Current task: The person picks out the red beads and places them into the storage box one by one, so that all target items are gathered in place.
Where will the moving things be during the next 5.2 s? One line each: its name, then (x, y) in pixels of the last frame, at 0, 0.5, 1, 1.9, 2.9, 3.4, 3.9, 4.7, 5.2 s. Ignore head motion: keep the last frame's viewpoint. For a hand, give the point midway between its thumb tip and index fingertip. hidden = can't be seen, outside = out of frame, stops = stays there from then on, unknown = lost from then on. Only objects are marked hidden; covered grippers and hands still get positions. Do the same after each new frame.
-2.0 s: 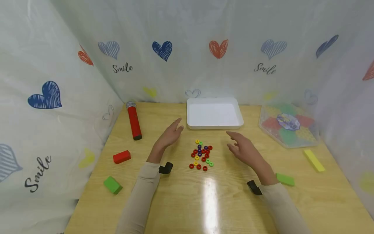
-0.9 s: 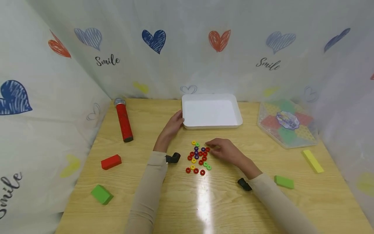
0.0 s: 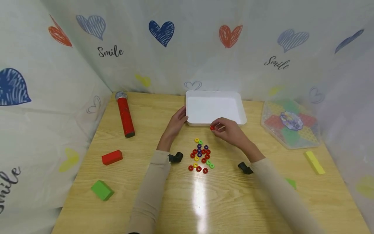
red bead: (212, 128) (197, 99) (193, 100) stops
red bead: (208, 151) (208, 151) (208, 151) (208, 151) (209, 155) (212, 142) (213, 117) (209, 101) (206, 96)
right hand: (210, 129) (195, 100) (191, 101) (199, 104) (207, 155) (210, 144) (211, 120) (208, 102) (205, 99)

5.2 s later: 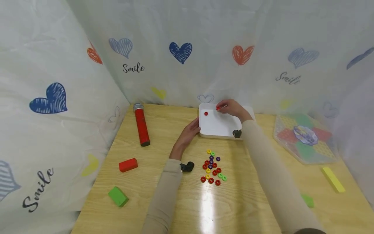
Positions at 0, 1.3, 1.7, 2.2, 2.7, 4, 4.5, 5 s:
red bead: (207, 162) (207, 162) (207, 162) (207, 162) (207, 164) (216, 133) (222, 118) (222, 113)
right hand: (217, 110) (217, 117) (207, 141) (204, 162) (204, 165) (213, 135) (220, 119) (220, 114)

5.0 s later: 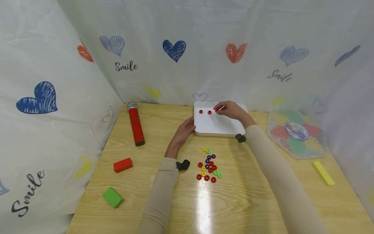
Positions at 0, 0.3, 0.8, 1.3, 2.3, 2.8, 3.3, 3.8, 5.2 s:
red bead: (212, 163) (212, 163) (212, 163) (212, 163) (212, 163) (212, 163) (211, 164) (211, 165) (215, 137)
right hand: (215, 112) (214, 111) (215, 113) (214, 114) (216, 131) (212, 159) (210, 165) (209, 168) (212, 139)

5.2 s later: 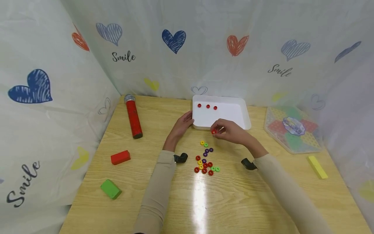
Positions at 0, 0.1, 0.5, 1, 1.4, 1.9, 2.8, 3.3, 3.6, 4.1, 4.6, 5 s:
red bead: (214, 131) (213, 128) (211, 115) (206, 108) (205, 107) (204, 109) stops
red bead: (198, 158) (198, 158) (198, 158) (198, 158) (198, 158) (198, 158) (198, 158) (198, 158) (198, 158) (198, 159) (199, 160) (205, 150)
right hand: (211, 134) (210, 131) (209, 117) (204, 109) (202, 108) (202, 110) (206, 112) (200, 143) (195, 157) (196, 161) (196, 164) (202, 153)

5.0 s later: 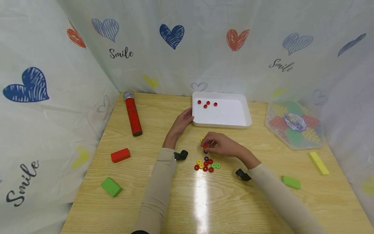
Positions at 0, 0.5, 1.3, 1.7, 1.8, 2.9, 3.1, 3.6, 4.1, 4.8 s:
red bead: (205, 147) (214, 130) (220, 108) (215, 105) (215, 105) (210, 106) stops
right hand: (202, 149) (211, 132) (217, 110) (215, 104) (214, 104) (208, 107) (209, 104) (209, 113) (207, 138) (209, 163)

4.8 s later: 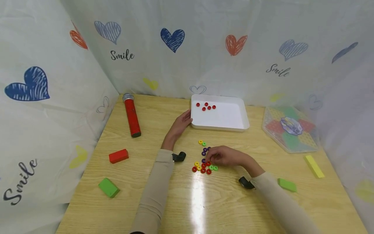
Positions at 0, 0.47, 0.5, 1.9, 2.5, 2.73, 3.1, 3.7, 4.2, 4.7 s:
red bead: (208, 164) (208, 166) (208, 166) (218, 107) (214, 110) stops
right hand: (207, 164) (206, 169) (206, 170) (216, 109) (213, 112) (212, 113) (214, 110) (208, 132) (198, 162) (193, 173)

